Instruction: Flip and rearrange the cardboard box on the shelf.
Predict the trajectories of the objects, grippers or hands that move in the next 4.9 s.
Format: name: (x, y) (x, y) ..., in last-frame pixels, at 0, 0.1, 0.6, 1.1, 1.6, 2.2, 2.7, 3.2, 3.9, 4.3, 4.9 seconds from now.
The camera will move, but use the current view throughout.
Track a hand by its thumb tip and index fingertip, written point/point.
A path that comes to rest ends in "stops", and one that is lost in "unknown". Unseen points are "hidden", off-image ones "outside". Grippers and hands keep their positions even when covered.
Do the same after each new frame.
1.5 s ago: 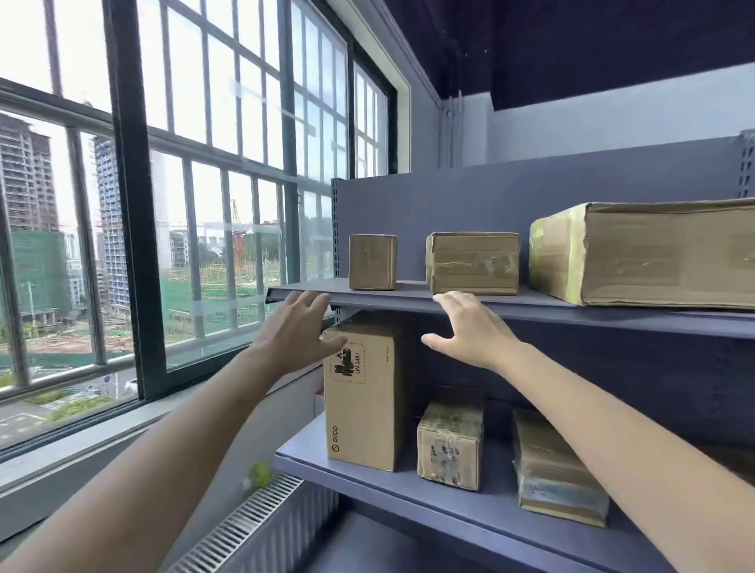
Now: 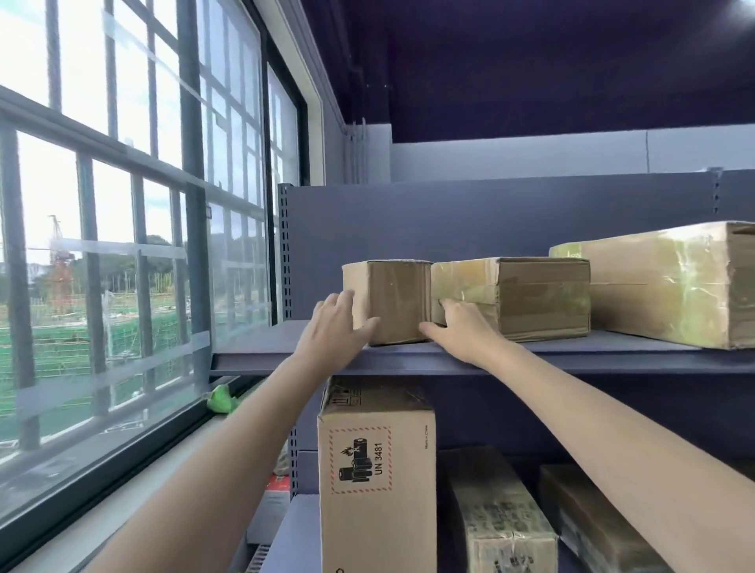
small cardboard box with white and yellow label: (388, 301) (388, 301) (380, 295) (367, 283) (367, 277) (373, 258) (390, 257) (378, 282) (379, 246) (376, 279) (365, 253)
left hand: (376, 315)/(353, 293) (377, 308)/(348, 278) (381, 292)/(356, 257) (367, 296)/(328, 277) (338, 253)/(351, 276) (391, 326)/(334, 260) (379, 266)/(345, 231) (353, 216)/(348, 237) (356, 231)/(340, 219) (342, 250)/(344, 242) (350, 259)/(315, 224)
right hand: (419, 320)/(440, 305) (415, 315)/(436, 300) (402, 304)/(403, 296) (402, 271)/(401, 281) (396, 285)/(391, 267) (403, 233)/(403, 235) (418, 249)/(427, 229) (392, 313)/(413, 235) (399, 294)/(408, 223) (393, 316)/(408, 250) (408, 316)/(413, 242)

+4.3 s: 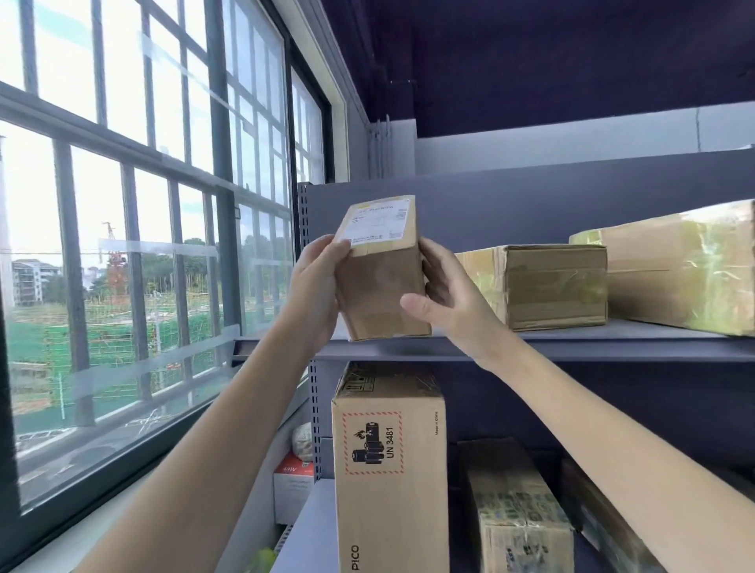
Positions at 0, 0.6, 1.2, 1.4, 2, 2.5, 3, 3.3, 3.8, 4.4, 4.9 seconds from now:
small cardboard box with white and yellow label: (381, 268) (368, 243) (361, 271) (357, 277) (349, 300) (344, 297) stops
medium cardboard box with tape-covered label: (537, 286) (537, 286) (537, 286) (537, 286) (537, 286) (537, 286) (537, 286) (529, 287) (552, 240) (588, 214) (581, 219)
left hand: (345, 241)/(349, 234) (351, 248)/(320, 217) (357, 284)/(299, 225) (343, 276)/(297, 246) (327, 311)/(291, 262) (325, 309)/(291, 260) (463, 272)/(453, 235) (519, 297)/(487, 289) (531, 243)/(521, 226) (583, 227)/(545, 168) (501, 275)/(431, 232)
right hand: (390, 301)/(409, 239) (408, 302)/(411, 230) (400, 313)/(380, 226) (396, 299)/(380, 237) (386, 294)/(384, 263) (388, 283)/(386, 256) (574, 253)/(594, 225) (567, 284)/(589, 278) (610, 240)/(617, 200) (650, 227)/(685, 174) (718, 237)/(722, 222)

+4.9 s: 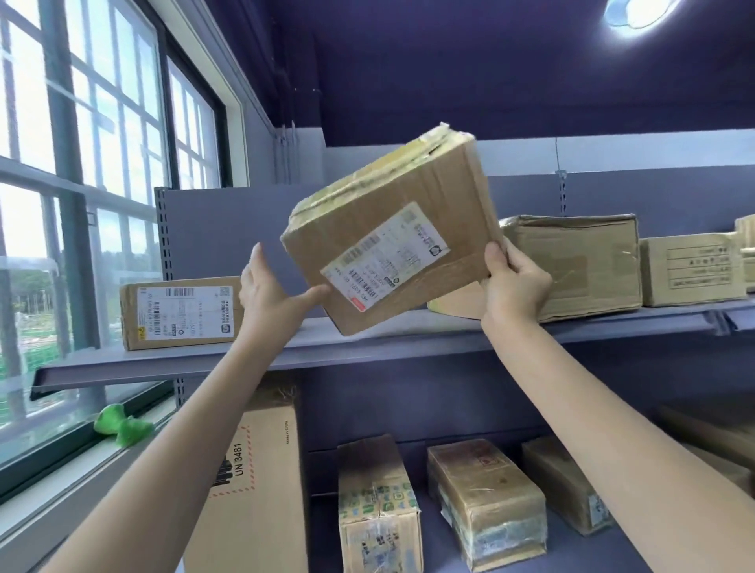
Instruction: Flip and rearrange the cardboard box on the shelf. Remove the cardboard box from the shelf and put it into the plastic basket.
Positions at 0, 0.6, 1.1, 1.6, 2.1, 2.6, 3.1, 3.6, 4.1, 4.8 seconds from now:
medium cardboard box with tape-covered label: (393, 230) (378, 254) (361, 217) (383, 234) (370, 278) (359, 280) (351, 280) stops
left hand: (325, 283)/(261, 242) (287, 251)/(280, 243) (339, 240)/(278, 196) (305, 228)/(244, 197) (323, 312)/(288, 269) (317, 307)/(292, 290) (305, 303)/(284, 291) (314, 321)/(291, 282) (417, 303)/(391, 268) (540, 301)/(497, 278)
right hand: (487, 247)/(495, 234) (422, 267)/(472, 215) (424, 262)/(436, 250) (445, 238)/(462, 210) (416, 303)/(451, 237) (406, 312)/(428, 262) (403, 310)/(424, 267) (422, 311)/(428, 291) (509, 305)/(498, 287) (650, 288)/(648, 263)

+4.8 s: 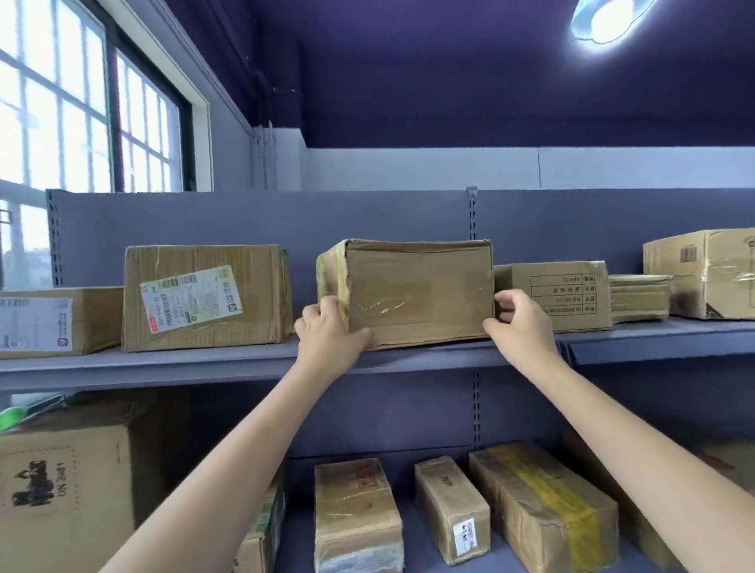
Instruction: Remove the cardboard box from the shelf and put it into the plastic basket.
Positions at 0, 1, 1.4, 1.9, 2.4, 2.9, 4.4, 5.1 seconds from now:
large cardboard box with yellow-green tape and blue label: (407, 293) (451, 220) (472, 208) (443, 241) (403, 254) (406, 214) (586, 228) outside
left hand: (369, 328)/(338, 301) (401, 254)/(373, 182) (385, 265)/(310, 199) (346, 272)/(333, 257) (292, 280)/(280, 269) (251, 201)/(268, 182) (505, 315)/(472, 280) outside
right hand: (488, 318)/(495, 291) (489, 267)/(513, 207) (552, 252)/(592, 221) (544, 280)/(539, 284) (513, 246)/(577, 194) (493, 236)/(511, 143) (691, 337)/(707, 319) outside

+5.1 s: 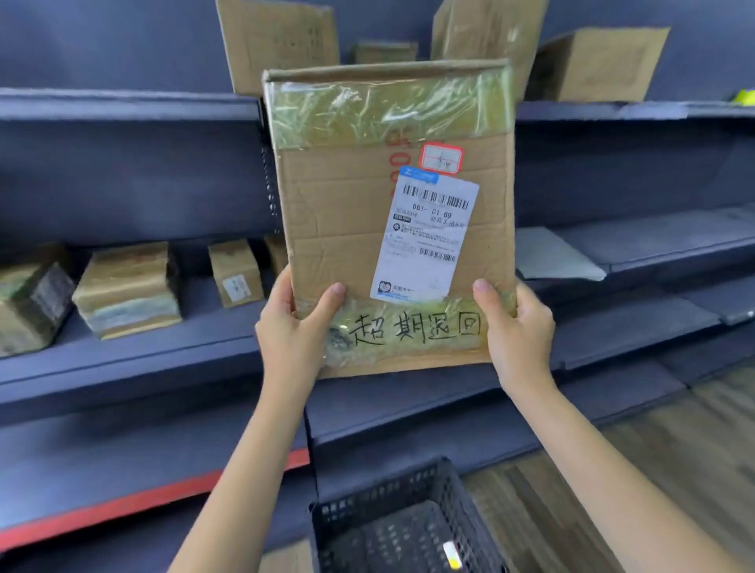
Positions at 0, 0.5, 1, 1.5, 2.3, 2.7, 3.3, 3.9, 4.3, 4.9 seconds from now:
large cardboard box with yellow-green tape and blue label: (395, 220) (336, 373) (352, 373) (387, 441) (383, 517) (374, 537) (366, 550) stops
left hand: (338, 287)/(323, 263) (304, 423)/(289, 405) (320, 441)/(299, 419) (368, 508)/(345, 504) (369, 561)/(348, 559) (348, 569)/(336, 567) outside outside outside/(346, 568) (370, 501)/(345, 474)
right hand: (476, 277)/(474, 276) (399, 403)/(407, 433) (408, 414)/(412, 437) (442, 466)/(448, 483) (432, 531)/(433, 547) (406, 541)/(408, 552) (404, 563)/(405, 564) outside (386, 564)/(380, 538) (389, 483)/(380, 446)

